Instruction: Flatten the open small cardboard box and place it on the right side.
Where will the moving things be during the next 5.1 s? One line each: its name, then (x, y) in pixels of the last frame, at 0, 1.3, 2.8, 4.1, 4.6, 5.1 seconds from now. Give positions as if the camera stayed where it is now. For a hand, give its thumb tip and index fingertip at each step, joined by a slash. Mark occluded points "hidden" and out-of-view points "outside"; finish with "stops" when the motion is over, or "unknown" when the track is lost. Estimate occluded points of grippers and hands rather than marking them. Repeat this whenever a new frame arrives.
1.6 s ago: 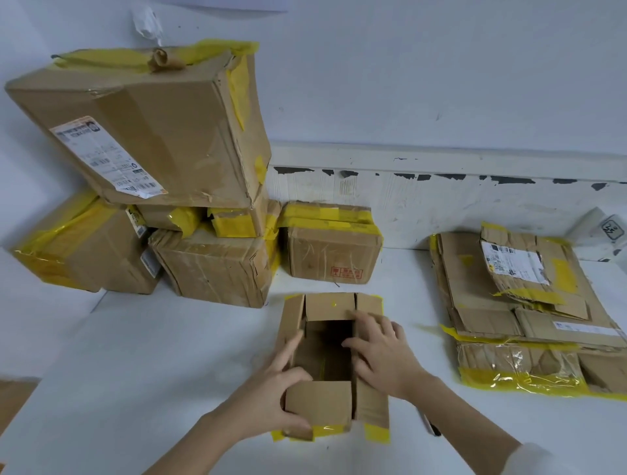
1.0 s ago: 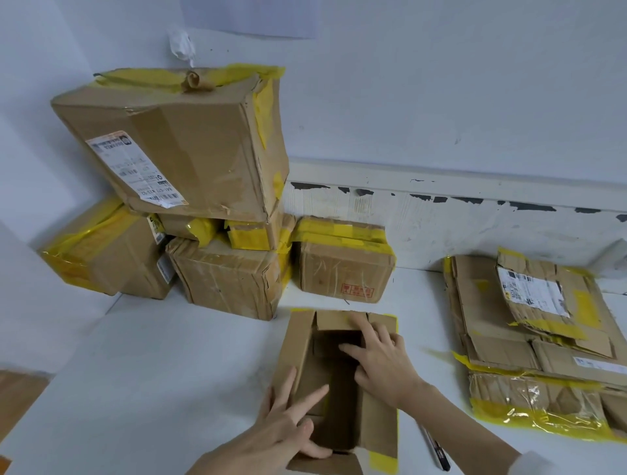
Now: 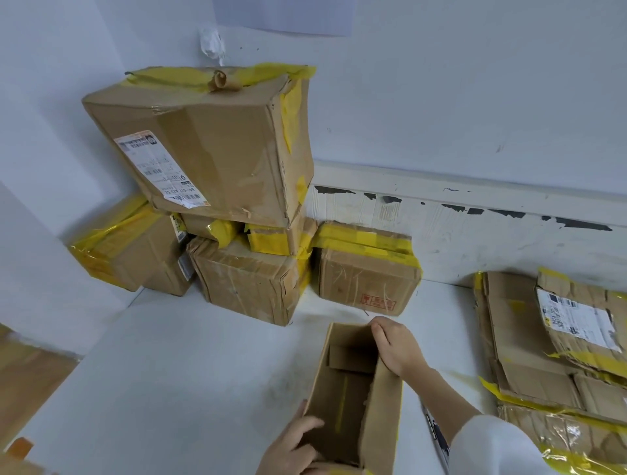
small cardboard box with black print and yellow tape: (351, 402) (344, 440) (360, 411) (341, 419) (339, 415) (354, 413)
utility knife: (436, 436) hidden (429, 363) (331, 350) (348, 384) (388, 462)
left hand: (316, 430)/(335, 426) (349, 431)/(341, 382) (314, 343)/(305, 323) (315, 338)/(314, 327) stops
right hand: (374, 321)/(366, 338) (325, 339)/(327, 338) (429, 368)/(423, 356) (359, 365)/(336, 326) (375, 398)/(352, 363) outside/(390, 430)

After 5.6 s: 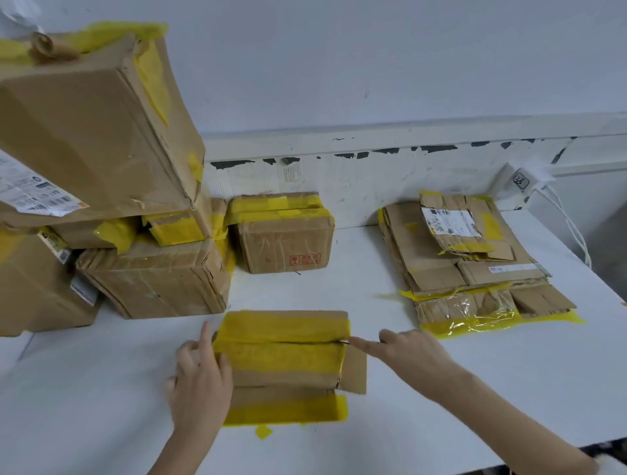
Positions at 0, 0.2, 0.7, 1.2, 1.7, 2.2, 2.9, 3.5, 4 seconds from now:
utility knife: (347, 342) (344, 330) (366, 306) (344, 307) (348, 328) (360, 347) (381, 339) (376, 324) (356, 324)
left hand: (220, 362)/(210, 334) (243, 351)/(251, 305) (279, 330)/(262, 325) (274, 335)/(258, 321) (276, 334)/(258, 318) (272, 338)/(256, 316) (264, 339)/(224, 305) (287, 330)/(265, 305) (293, 314)/(286, 288)
right hand: (395, 346)/(338, 320) (389, 324)/(333, 309) (370, 310)/(354, 303) (345, 307)/(333, 317) (356, 331)/(336, 323) (368, 348)/(349, 343) (383, 351)/(379, 346) (374, 335)/(366, 324) (358, 327)/(349, 338)

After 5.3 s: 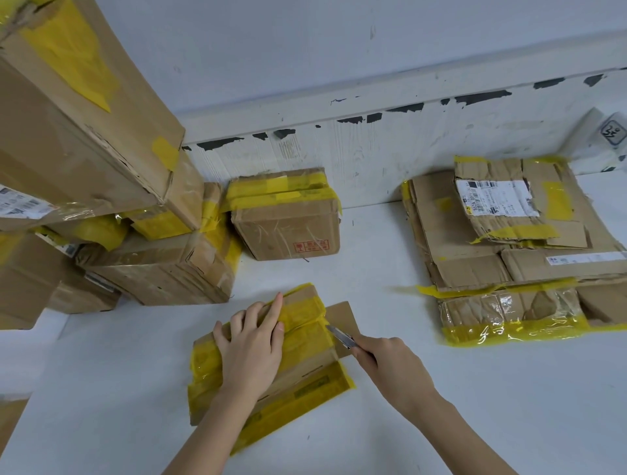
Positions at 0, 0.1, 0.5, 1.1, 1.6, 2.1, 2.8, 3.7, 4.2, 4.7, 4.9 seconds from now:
small cardboard box with black print and yellow tape: (269, 362) (270, 362) (270, 364) (288, 366) (291, 360) (285, 357) (286, 362) (287, 355) (284, 355) (285, 357) (264, 359)
utility knife: (344, 339) (345, 345) (354, 365) (380, 329) (371, 321) (392, 360) stops
left hand: (276, 320)/(274, 292) (276, 319)/(274, 291) (277, 319)/(276, 289) (268, 326)/(240, 297) (271, 328)/(242, 301) (269, 328)/(240, 300) (270, 330)/(241, 299) (236, 359)/(239, 357) (288, 401)/(276, 376) (276, 434)/(246, 420) (221, 418)/(194, 432)
right hand: (353, 340)/(355, 349) (355, 346)/(356, 351) (362, 366)/(362, 374) (398, 346)/(398, 307) (364, 326)/(381, 295) (295, 346)/(298, 299) (311, 341)/(299, 287) (315, 328)/(343, 291) (314, 328)/(311, 270) (292, 274)/(305, 268) (302, 264)/(320, 274)

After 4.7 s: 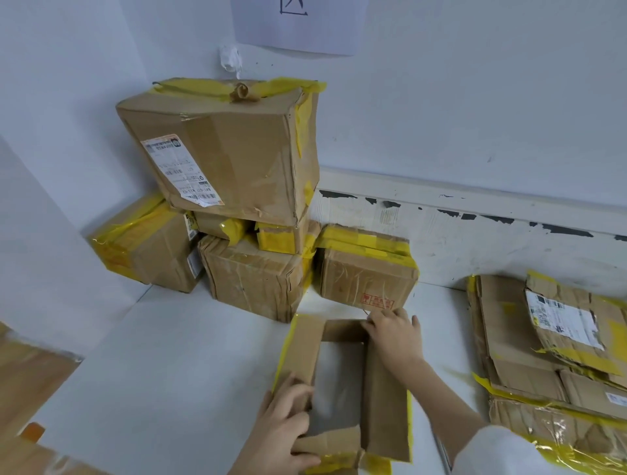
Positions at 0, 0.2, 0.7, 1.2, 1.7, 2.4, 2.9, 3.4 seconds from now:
small cardboard box with black print and yellow tape: (343, 392) (326, 385) (314, 383) (351, 369) (538, 379) (578, 336) (566, 341) (583, 335)
left hand: (326, 460)/(300, 435) (285, 422)/(259, 426) (248, 380)/(230, 382) (294, 334)/(286, 312) (483, 330)/(452, 285) (530, 313)/(517, 289) (548, 338)/(524, 317) (436, 301)/(429, 277)
right hand: (364, 319)/(373, 319) (375, 314)/(388, 329) (389, 345)/(375, 343) (431, 308)/(439, 329) outside (613, 320)/outside (582, 327)/(589, 311) (564, 303)/(585, 289)

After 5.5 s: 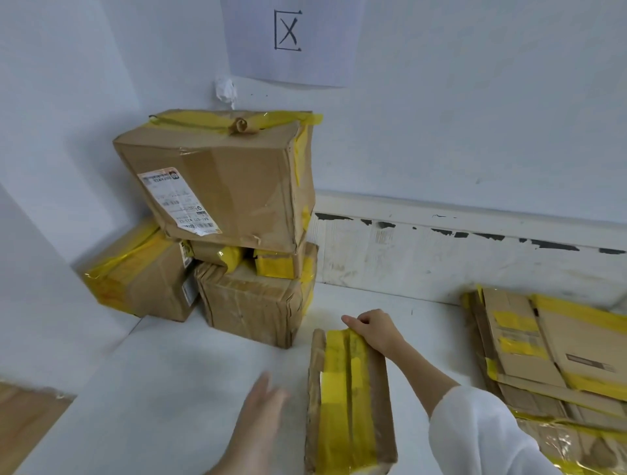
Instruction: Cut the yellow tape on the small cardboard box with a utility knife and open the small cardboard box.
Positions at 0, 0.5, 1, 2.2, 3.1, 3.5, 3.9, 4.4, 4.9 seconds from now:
utility knife: (447, 445) (447, 445) outside (358, 352) (368, 372) (403, 408) (446, 453) (448, 451) (489, 461)
small cardboard box with red stamp and yellow tape: hidden (360, 415) (380, 413) (372, 412) (374, 410) (375, 409) (378, 409) (356, 415) (355, 412)

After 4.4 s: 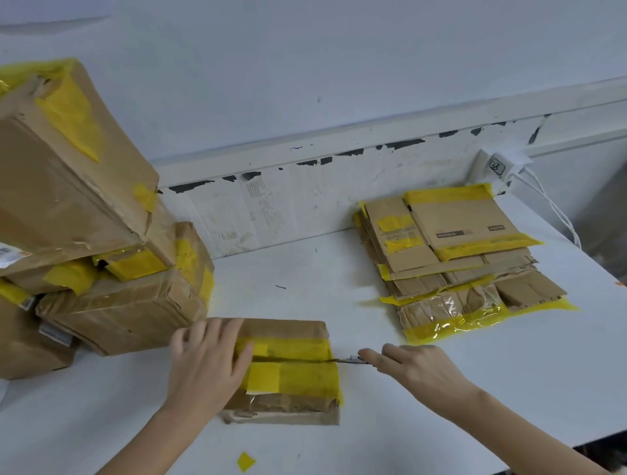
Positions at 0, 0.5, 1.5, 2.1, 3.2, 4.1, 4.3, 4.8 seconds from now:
utility knife: (355, 360) (392, 348) (344, 316) (369, 351) (299, 303) (317, 318) (317, 321) (331, 342)
small cardboard box with red stamp and yellow tape: (272, 370) (274, 366) (272, 366) (270, 367) (262, 377) (251, 373) stops
left hand: (247, 332)/(236, 334) (272, 330)/(260, 327) (276, 335)/(267, 322) (276, 335)/(269, 320) (238, 367)/(248, 354) (254, 347)/(237, 329) (255, 347)/(237, 321) (251, 348)/(234, 313)
right hand: (421, 404)/(377, 365) (394, 361)/(384, 347) (348, 314)/(368, 328) (375, 350)/(393, 366) (293, 321)/(300, 311) (321, 322)/(338, 338) (318, 324)/(339, 338) (333, 346)/(352, 361)

